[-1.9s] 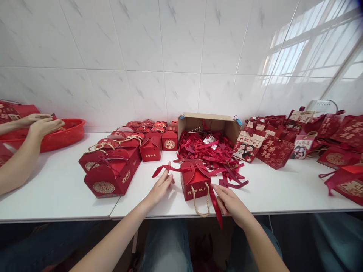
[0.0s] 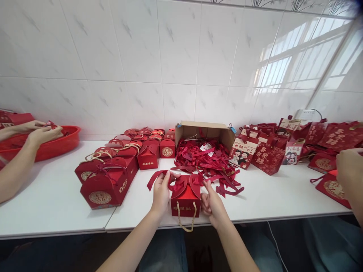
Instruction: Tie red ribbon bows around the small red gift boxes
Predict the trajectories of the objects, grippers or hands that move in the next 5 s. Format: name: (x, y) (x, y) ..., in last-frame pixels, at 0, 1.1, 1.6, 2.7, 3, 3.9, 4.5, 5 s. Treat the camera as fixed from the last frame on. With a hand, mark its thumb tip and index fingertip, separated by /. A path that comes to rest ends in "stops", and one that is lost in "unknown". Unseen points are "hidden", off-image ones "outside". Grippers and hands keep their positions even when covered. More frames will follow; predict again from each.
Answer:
red satin ribbon: (186, 180) (190, 179) (190, 178) (186, 170) (186, 171) (190, 185) (192, 187) (192, 189)
left hand: (170, 171)/(175, 175) (177, 129)/(183, 137) (180, 125)/(187, 135) (189, 156)/(181, 162) (188, 155)/(188, 168) (169, 187)/(165, 185) (188, 187)/(179, 184) (185, 190)/(174, 181)
right hand: (207, 179)/(199, 184) (213, 131)/(201, 135) (209, 132)/(200, 134) (194, 171)/(194, 180) (196, 169)/(194, 178) (217, 177)/(215, 176) (197, 185)/(204, 187) (206, 184)/(212, 189)

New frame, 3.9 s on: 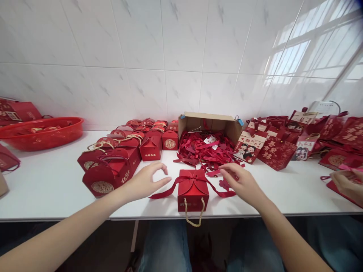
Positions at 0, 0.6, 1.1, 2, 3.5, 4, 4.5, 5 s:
small red gift box with gold rope handles: (193, 191) (194, 191) (194, 192) (195, 196) stops
red satin ribbon: (193, 178) (194, 180) (195, 182) (202, 177) (197, 176) (194, 177) (195, 176) (195, 174)
left hand: (171, 180)/(167, 178) (191, 180)/(181, 177) (187, 183)/(177, 173) (198, 172)/(198, 171) (197, 177)/(193, 172) (196, 181)/(191, 177) (191, 178)/(190, 183) (191, 175)/(192, 170)
right hand: (222, 171)/(220, 170) (200, 178)/(207, 181) (209, 178)/(215, 183) (208, 180)/(206, 176) (194, 178)/(192, 184) (196, 178)/(196, 177) (197, 180)/(195, 181) (197, 178)/(192, 183)

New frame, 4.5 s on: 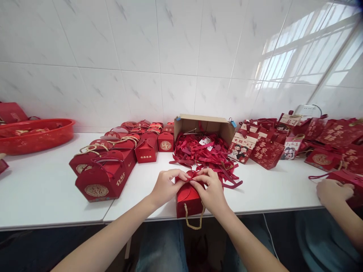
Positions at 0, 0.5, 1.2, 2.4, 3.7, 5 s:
small red gift box with gold rope handles: (189, 198) (190, 197) (185, 203) (185, 204) stops
red satin ribbon: (191, 177) (191, 174) (191, 183) (190, 184) (188, 191) (189, 194)
left hand: (187, 179)/(186, 183) (187, 176)/(188, 171) (187, 184)/(188, 184) (182, 182)/(187, 179) (182, 183)/(187, 189) (186, 191)/(186, 191)
right hand: (193, 180)/(191, 182) (193, 178)/(189, 183) (195, 187)/(189, 186) (193, 176)/(194, 181) (197, 190)/(183, 194) (198, 193)/(184, 198)

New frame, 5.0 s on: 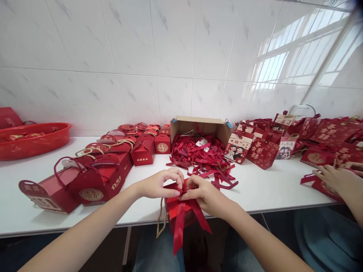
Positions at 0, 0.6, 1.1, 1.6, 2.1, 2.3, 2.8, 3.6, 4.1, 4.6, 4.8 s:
red satin ribbon: (184, 196) (184, 197) (184, 199) (184, 199) (183, 198) (182, 198) (183, 194) (189, 190) (191, 191) (194, 191) (195, 193)
left hand: (181, 194)/(181, 194) (176, 184)/(180, 188) (176, 182)/(178, 188) (176, 180)/(180, 185) (180, 185)/(183, 177) (180, 184)/(182, 180) (183, 182)/(181, 183) (188, 188)/(187, 193) (190, 193)/(186, 193) (194, 190)/(190, 194) (195, 192)/(191, 197)
right hand: (193, 195)/(179, 201) (192, 194)/(178, 200) (193, 195)/(178, 201) (192, 195)/(178, 201) (192, 195)/(177, 200) (191, 196)/(177, 200) (190, 192)/(184, 184) (191, 178)/(195, 183) (198, 180)/(202, 188) stops

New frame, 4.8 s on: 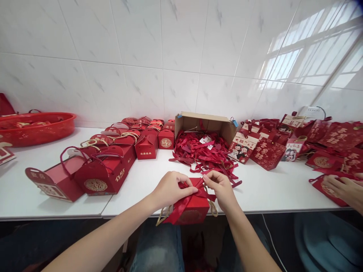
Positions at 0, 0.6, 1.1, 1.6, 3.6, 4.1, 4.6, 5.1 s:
small red gift box with gold rope handles: (190, 204) (189, 203) (188, 203) (187, 202) (275, 171) stops
red satin ribbon: (197, 189) (196, 188) (194, 189) (187, 192) (277, 160) stops
small red gift box with red cord handles: (101, 175) (101, 175) (101, 175) (101, 175) hidden (164, 167) stops
left hand: (198, 187)/(194, 192) (196, 185)/(193, 190) (191, 188)/(189, 168) (162, 190)/(162, 180) unknown
right hand: (202, 175)/(206, 182) (211, 182)/(206, 173) (208, 175)/(205, 179) (197, 227)/(202, 181) (229, 188)/(231, 187) (235, 178)/(245, 173) (209, 139)/(206, 139) (213, 139)/(213, 147)

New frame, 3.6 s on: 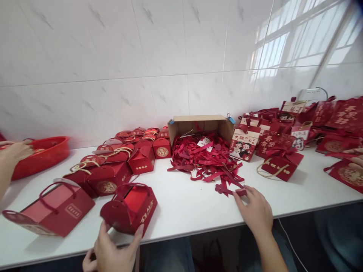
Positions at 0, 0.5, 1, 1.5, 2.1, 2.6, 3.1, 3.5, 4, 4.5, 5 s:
red satin ribbon: hidden hidden hidden (208, 149) (172, 191) (164, 205) (180, 208) (181, 186) (167, 200) (201, 184) (203, 187)
right hand: (236, 193)/(238, 191) (240, 182)/(250, 174) (206, 142)/(203, 142) (211, 141)/(211, 150) (177, 185)/(173, 190) (171, 208)/(166, 204) (194, 187)/(181, 183) (214, 160)/(211, 157) (208, 148)/(210, 147) (202, 151)/(199, 147) (198, 153)/(197, 151)

